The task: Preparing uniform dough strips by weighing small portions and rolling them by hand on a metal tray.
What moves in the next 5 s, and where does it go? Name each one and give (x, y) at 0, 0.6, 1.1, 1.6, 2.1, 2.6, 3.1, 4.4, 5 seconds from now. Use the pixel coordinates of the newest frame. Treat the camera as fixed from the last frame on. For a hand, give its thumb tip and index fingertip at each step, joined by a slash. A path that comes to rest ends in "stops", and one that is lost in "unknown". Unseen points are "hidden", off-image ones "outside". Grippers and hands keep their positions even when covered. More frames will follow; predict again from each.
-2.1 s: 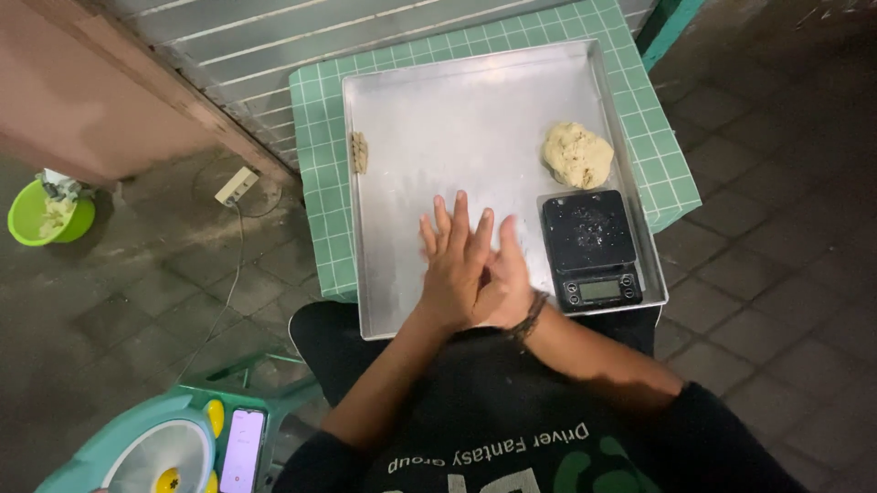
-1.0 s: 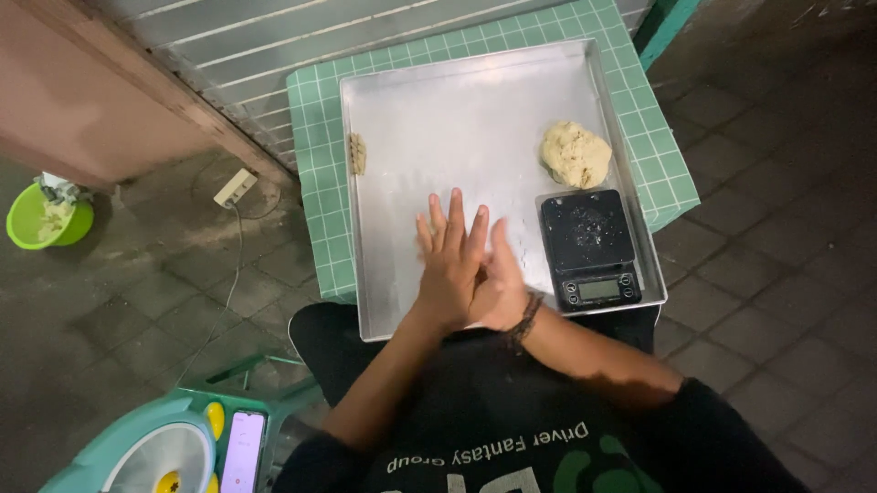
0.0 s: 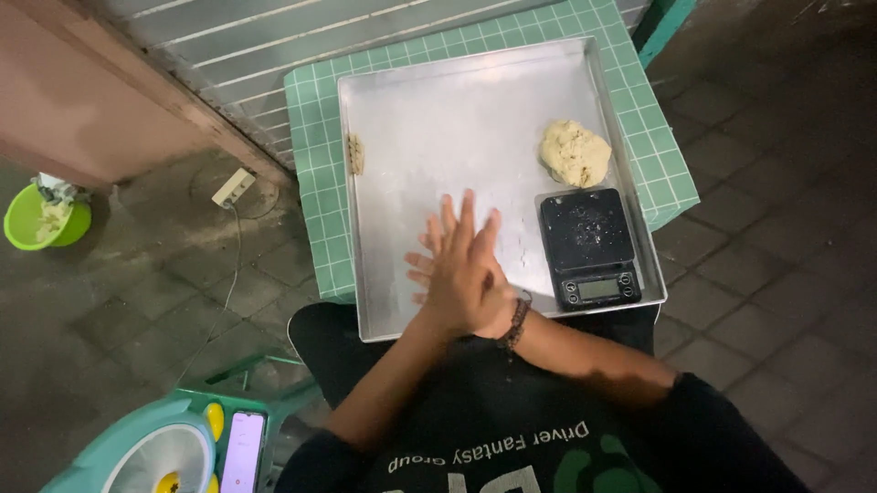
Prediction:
left hand: (517, 286)/(495, 213) (526, 304)/(503, 223) (523, 298)/(501, 216) (505, 278)/(476, 203) (513, 293)/(486, 214) (524, 308)/(501, 224) (524, 307)/(502, 222) (505, 286)/(477, 205) (521, 309)/(499, 218)
right hand: (522, 204)/(454, 192) (510, 210)/(446, 198) (501, 214)/(434, 202) (517, 221)/(449, 206) (521, 212)/(455, 197) (505, 217)/(442, 200) (491, 263)/(457, 199) (508, 212)/(451, 194) (505, 209)/(447, 190)

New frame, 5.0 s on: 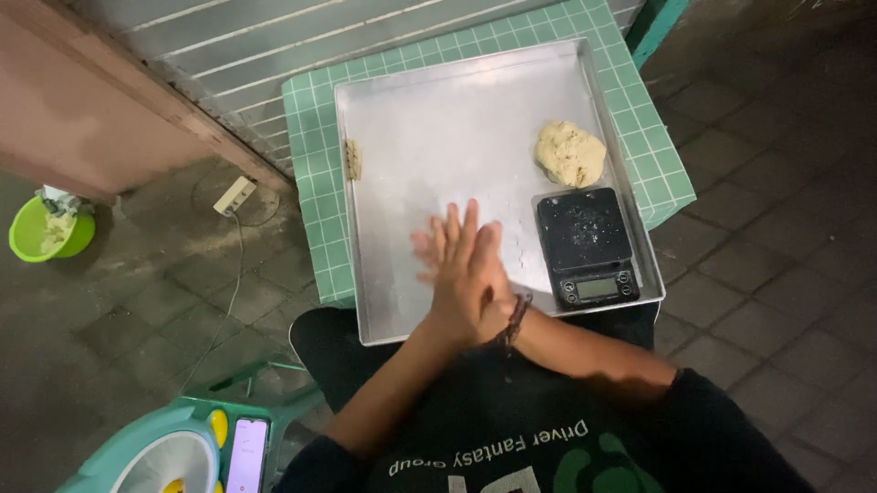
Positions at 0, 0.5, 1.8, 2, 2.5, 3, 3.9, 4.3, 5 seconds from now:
left hand: (517, 309)/(495, 220) (513, 299)/(490, 218) (524, 310)/(499, 225) (508, 293)/(479, 211) (476, 252)/(440, 198) (442, 276)/(414, 199) (422, 282)/(417, 194) (491, 260)/(454, 212) (461, 305)/(454, 211)
right hand: (500, 211)/(443, 193) (489, 243)/(448, 207) (528, 272)/(492, 191) (499, 280)/(472, 211) (507, 216)/(459, 183) (511, 222)/(462, 181) (480, 243)/(444, 205) (501, 217)/(461, 188) (509, 216)/(466, 181)

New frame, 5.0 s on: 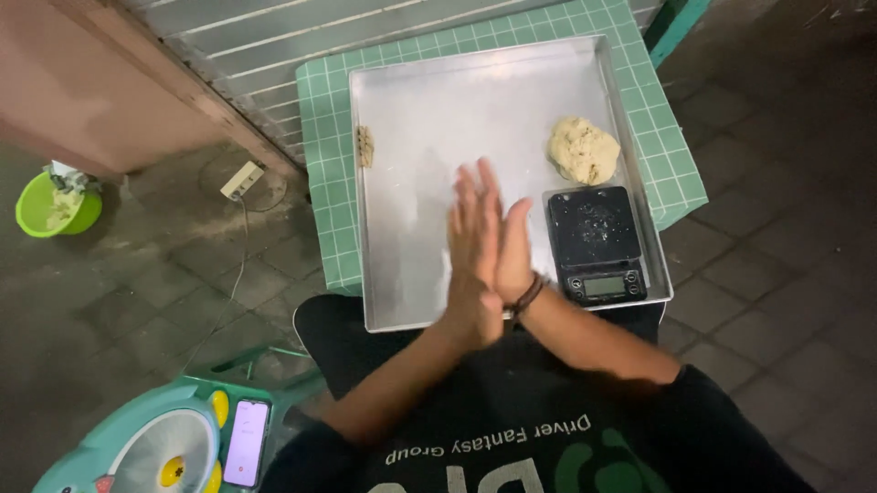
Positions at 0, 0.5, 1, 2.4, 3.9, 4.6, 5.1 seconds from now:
left hand: (470, 293)/(466, 200) (453, 266)/(439, 184) (468, 294)/(469, 197) (471, 279)/(455, 206) (459, 242)/(449, 191) (469, 228)/(461, 184) (426, 223)/(432, 204)
right hand: (520, 208)/(477, 171) (489, 237)/(459, 201) (508, 209)/(474, 178) (491, 260)/(480, 177) (469, 218)/(451, 198) (484, 216)/(456, 196) (471, 210)/(469, 198)

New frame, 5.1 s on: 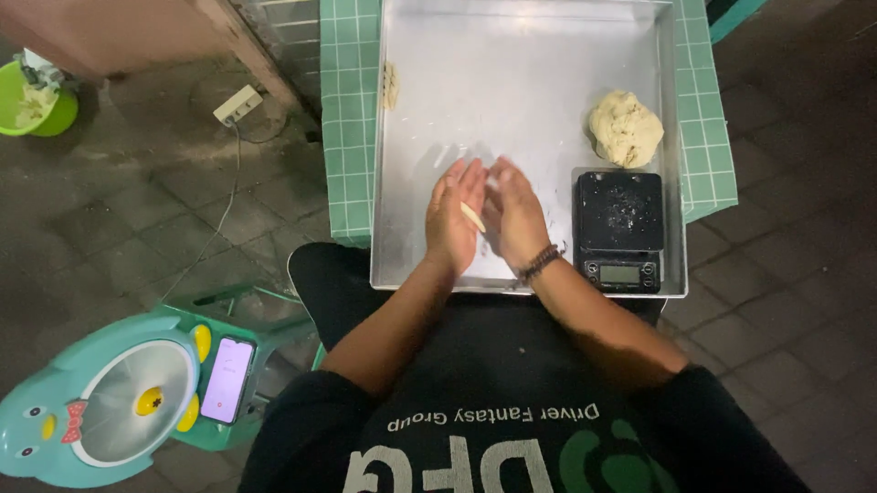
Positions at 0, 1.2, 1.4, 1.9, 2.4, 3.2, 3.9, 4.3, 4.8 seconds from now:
small dough strip: (473, 216) hidden hidden hidden (491, 193) hidden hidden hidden hidden
left hand: (453, 180)/(460, 161) (484, 236)/(487, 190) (484, 226)/(486, 180) (488, 230)/(488, 188) (479, 227)/(484, 191) (472, 205)/(477, 200) (446, 213)/(448, 183) (413, 192)/(392, 150) (410, 184)/(382, 149)
right hand: (504, 173)/(500, 161) (479, 233)/(490, 193) (480, 226)/(489, 184) (481, 232)/(490, 188) (488, 241)/(500, 195) (492, 203)/(496, 200) (449, 213)/(464, 169) (440, 225)/(460, 173) (436, 211)/(456, 160)

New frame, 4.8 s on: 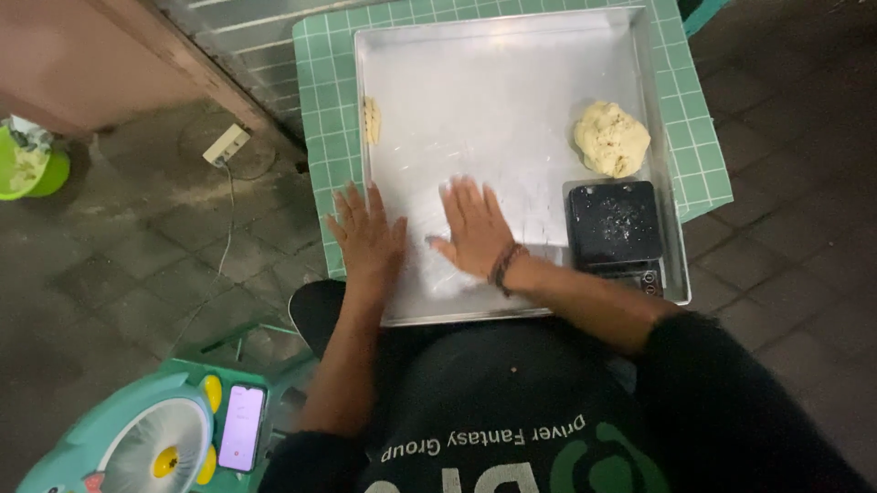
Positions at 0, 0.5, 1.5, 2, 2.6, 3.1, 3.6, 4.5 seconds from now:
left hand: (401, 218)/(370, 186) (401, 217)/(372, 185) (402, 219)/(375, 188) (403, 222)/(377, 188) (403, 221)/(377, 190) (412, 225)/(401, 192) (455, 229)/(453, 217) (473, 250)/(466, 207)
right hand: (430, 241)/(445, 188) (436, 213)/(452, 161) (432, 262)/(422, 211) (448, 215)/(449, 176) (442, 247)/(434, 208) (472, 233)/(484, 185) (481, 220)/(484, 207) (465, 247)/(473, 203)

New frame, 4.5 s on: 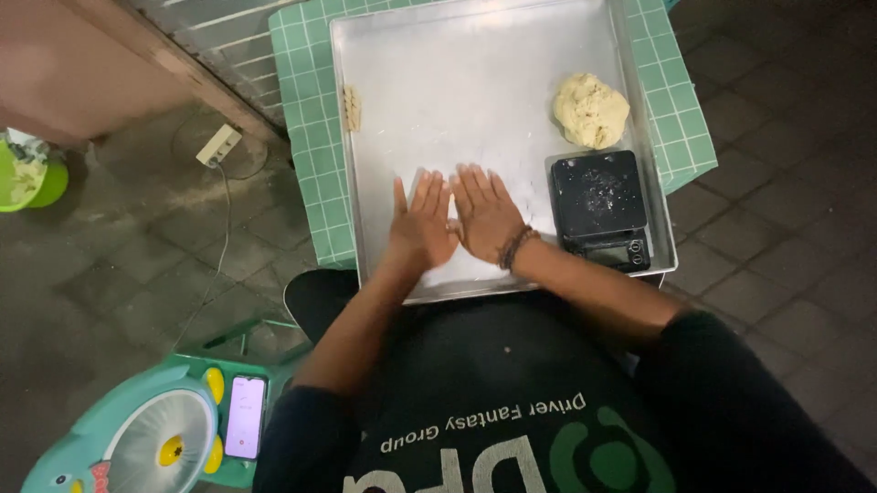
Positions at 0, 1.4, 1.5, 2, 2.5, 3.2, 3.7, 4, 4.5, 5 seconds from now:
left hand: (455, 230)/(447, 188) (465, 255)/(454, 198) (466, 260)/(455, 203) (471, 251)/(453, 201) (474, 245)/(444, 193) (476, 250)/(453, 188) (478, 259)/(454, 199) (469, 240)/(451, 195) (443, 207)/(444, 197) (469, 245)/(459, 198)
right hand: (448, 229)/(454, 184) (454, 247)/(454, 200) (455, 251)/(457, 206) (459, 247)/(461, 200) (466, 229)/(472, 186) (456, 233)/(454, 189) (462, 248)/(458, 198) (482, 216)/(478, 177) (470, 190)/(472, 184) (458, 244)/(455, 196)

